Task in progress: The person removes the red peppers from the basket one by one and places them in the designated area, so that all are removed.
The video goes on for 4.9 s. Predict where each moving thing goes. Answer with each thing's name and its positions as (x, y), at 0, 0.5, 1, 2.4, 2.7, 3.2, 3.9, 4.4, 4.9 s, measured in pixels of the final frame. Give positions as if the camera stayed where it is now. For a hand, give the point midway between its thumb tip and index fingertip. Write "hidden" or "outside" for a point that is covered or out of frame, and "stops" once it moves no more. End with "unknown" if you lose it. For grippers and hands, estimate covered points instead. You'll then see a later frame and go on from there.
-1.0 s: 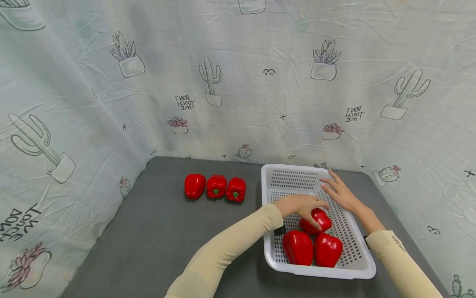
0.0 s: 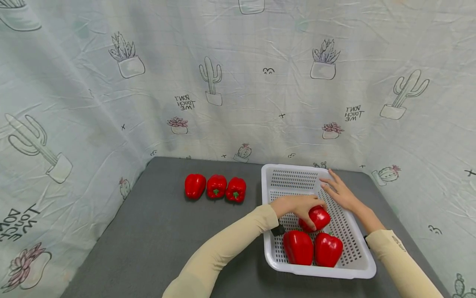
red bell pepper: (316, 219) (315, 212) (310, 206) (275, 190) (266, 188) (253, 190) (236, 197) (219, 201) (204, 206)
left hand: (321, 222) (320, 215) (314, 208) (276, 190) (266, 187) (253, 189) (235, 197) (219, 200) (203, 206)

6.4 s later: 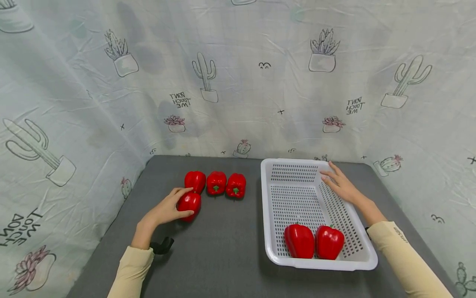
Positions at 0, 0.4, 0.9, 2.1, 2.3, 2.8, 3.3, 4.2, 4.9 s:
left hand: (189, 202) (193, 197) (209, 192) (257, 196) (267, 200) (288, 216) (301, 228) (300, 238) (300, 231)

